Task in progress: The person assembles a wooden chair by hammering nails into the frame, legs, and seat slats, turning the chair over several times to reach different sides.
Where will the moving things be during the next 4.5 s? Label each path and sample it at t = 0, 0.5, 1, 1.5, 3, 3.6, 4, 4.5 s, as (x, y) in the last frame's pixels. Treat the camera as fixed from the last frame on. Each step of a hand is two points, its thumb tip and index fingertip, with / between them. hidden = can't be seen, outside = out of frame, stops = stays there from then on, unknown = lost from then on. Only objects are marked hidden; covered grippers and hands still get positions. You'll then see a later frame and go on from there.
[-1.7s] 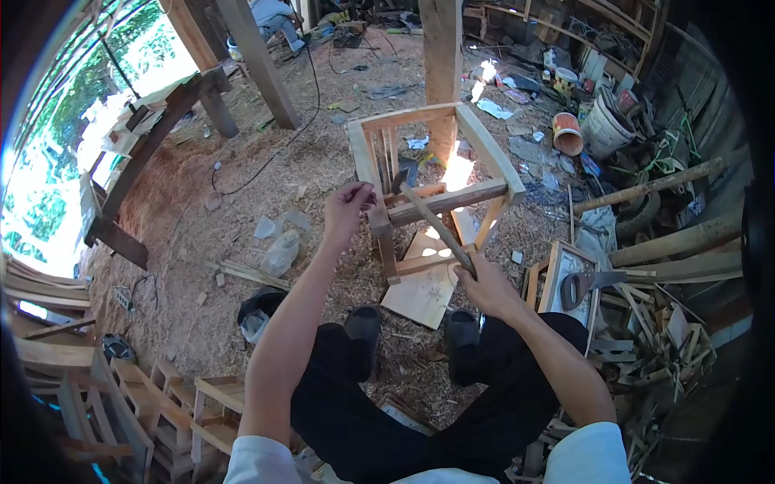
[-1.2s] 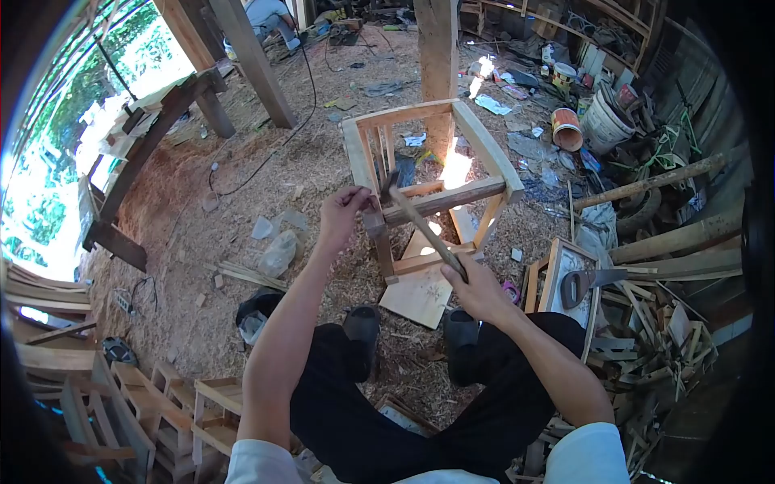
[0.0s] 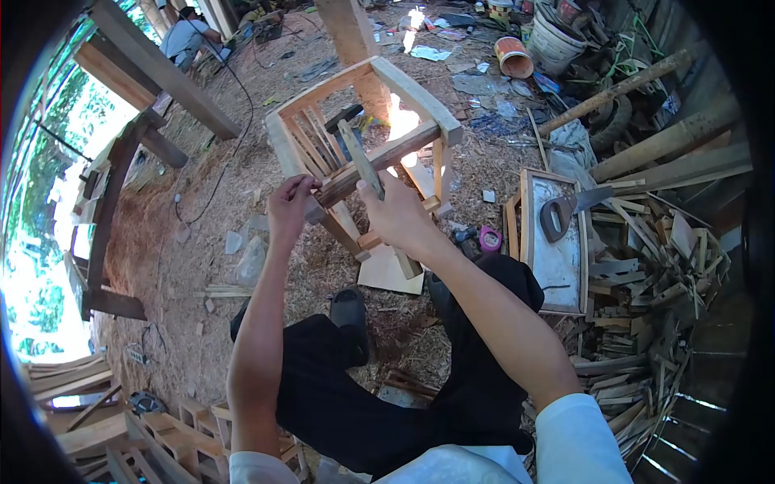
wooden-handled hammer: (369, 177) (364, 184) (331, 186) (330, 157) (327, 194) (333, 193) (362, 171) (394, 190)
left hand: (306, 179)/(313, 178) (292, 177)/(296, 175) (290, 187)/(300, 203) (313, 189)/(309, 204) (310, 194)/(308, 206) (299, 196)/(308, 207) (327, 183)/(334, 191) (318, 196)/(329, 203)
right hand: (363, 190)/(373, 194) (359, 196)/(368, 186) (328, 204)/(345, 198) (348, 184)/(353, 167) (326, 216)/(328, 209) (334, 216)/(334, 208) (337, 186)/(349, 190) (371, 200)/(377, 204)

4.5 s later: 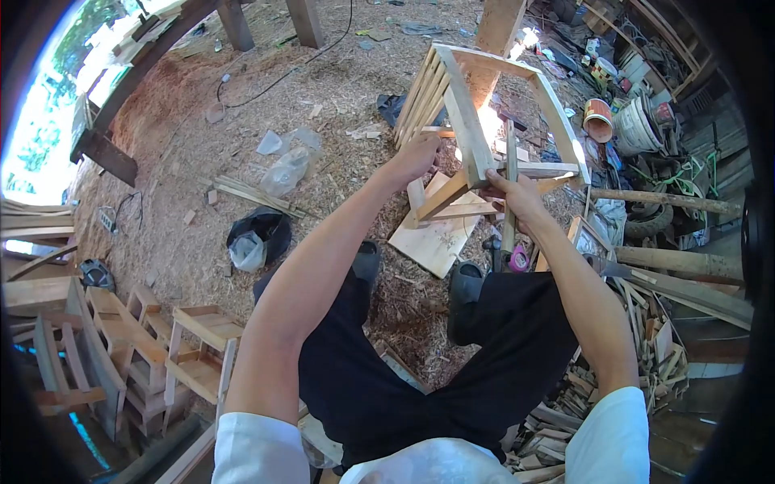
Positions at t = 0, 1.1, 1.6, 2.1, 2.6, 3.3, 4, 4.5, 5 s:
left hand: (439, 139)/(443, 152) (443, 164)/(444, 161) (458, 165)/(459, 157) stops

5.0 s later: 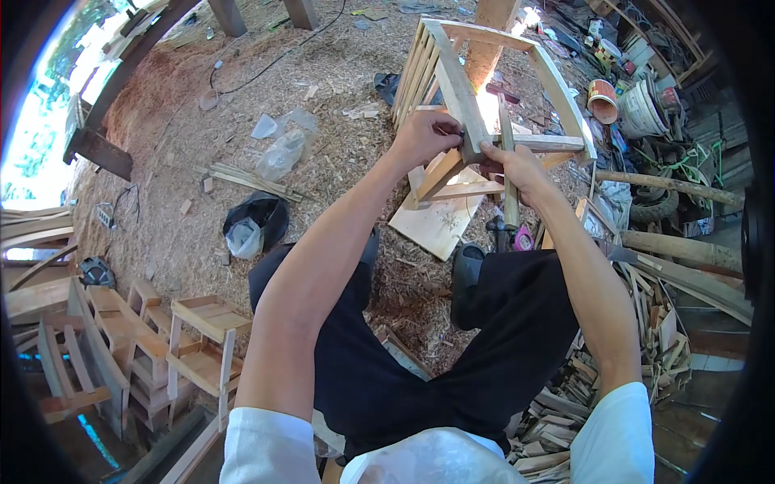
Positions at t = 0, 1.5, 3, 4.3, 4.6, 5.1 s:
wooden-handled hammer: (507, 148) (506, 145) (507, 143) (512, 141) (546, 137) (524, 139)
left hand: (458, 142)/(456, 133) (460, 115)/(458, 112) (479, 129)/(478, 120) (483, 130)/(480, 120) (489, 133)/(487, 125) (486, 132)/(486, 130)
right hand: (482, 146)/(480, 157) (481, 142)/(485, 159) (478, 148)/(497, 169) (497, 139)/(510, 163) (531, 137)/(539, 156) (511, 150)/(521, 153)

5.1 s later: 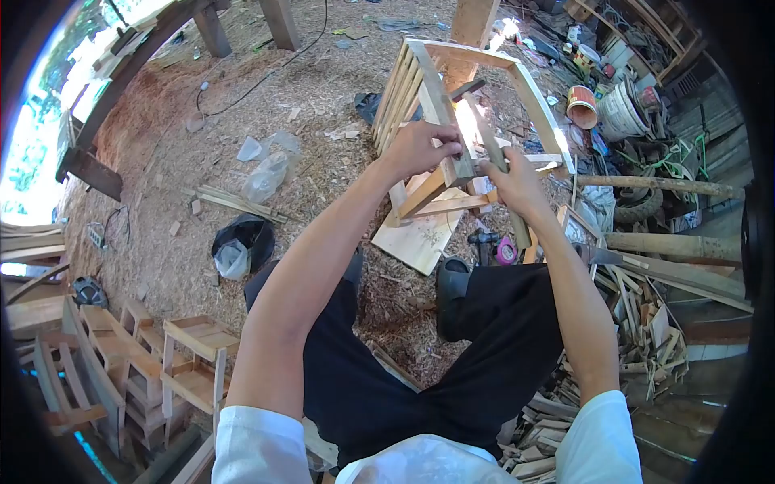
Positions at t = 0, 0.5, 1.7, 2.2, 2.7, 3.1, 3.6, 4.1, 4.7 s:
wooden chair frame: (463, 128) (471, 131) (464, 129) (464, 128) (471, 117) (463, 107) (465, 127) (480, 108) (522, 80)
wooden-handled hammer: (494, 154) (486, 158) (487, 162) (486, 162) (485, 128) (469, 126) (465, 129) (532, 111) (636, 147)
left hand: (456, 149)/(457, 147) (457, 152)/(455, 146) (442, 154)/(438, 149) (434, 150)/(436, 149) (399, 125)/(402, 129) (362, 159)/(365, 167) (397, 186)/(402, 183) (397, 157)/(402, 156) (396, 43)/(403, 44)
right hand: (482, 165)/(493, 167) (469, 172)/(488, 170) (466, 171)/(486, 176) (468, 171)/(486, 178) (450, 143)/(480, 140) (443, 148)/(470, 140) (435, 148)/(471, 145) (507, 125)/(526, 127) (612, 134)/(617, 144)

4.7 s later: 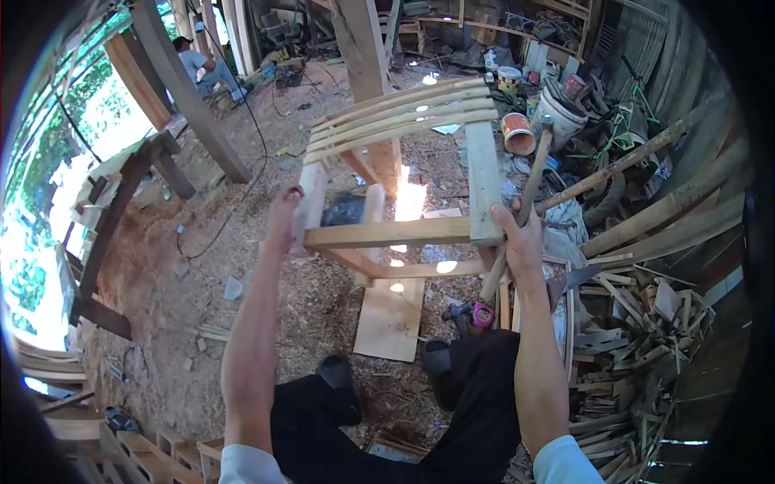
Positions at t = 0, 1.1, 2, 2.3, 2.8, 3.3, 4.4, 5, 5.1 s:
wooden chair frame: (400, 194) (334, 278) (389, 272) (387, 264) (321, 238) (299, 244) (311, 240) stops
wooden-handled hammer: (528, 200) (445, 267) (481, 252) (482, 240) (410, 223) (369, 232) (403, 282) stops
left hand: (298, 196)/(303, 195) (283, 210)/(289, 207) (298, 288)/(311, 291) (288, 266)/(299, 272) (224, 233)/(234, 242) (217, 259)/(216, 260) (387, 300)/(387, 299) (368, 311)/(357, 297) (373, 307)/(364, 294)
right hand: (495, 205)/(509, 207) (430, 274)/(445, 280) (462, 266)/(470, 269) (460, 252)/(465, 252) (383, 235)/(392, 237) (349, 236)/(360, 242) (394, 295)/(395, 294) (398, 293)/(400, 292) (399, 289)/(401, 290)

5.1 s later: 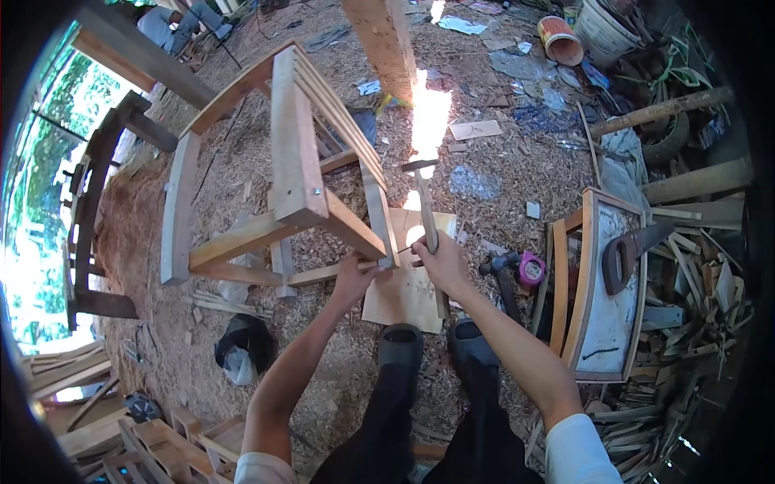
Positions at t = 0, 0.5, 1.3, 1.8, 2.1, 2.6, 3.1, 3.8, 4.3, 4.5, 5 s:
wooden chair frame: (285, 179) (294, 176) (301, 177) (299, 176) (303, 176) (299, 177) (297, 176) (300, 178) stops
left hand: (381, 265)/(368, 246) (390, 269)/(380, 255) (393, 260)/(388, 246) (398, 262)/(384, 240) (400, 275)/(371, 258) (400, 266)/(394, 245) (395, 260)/(372, 248) (395, 264)/(382, 251) (398, 253)/(386, 241) (401, 251)/(389, 238) (409, 251)/(382, 246)

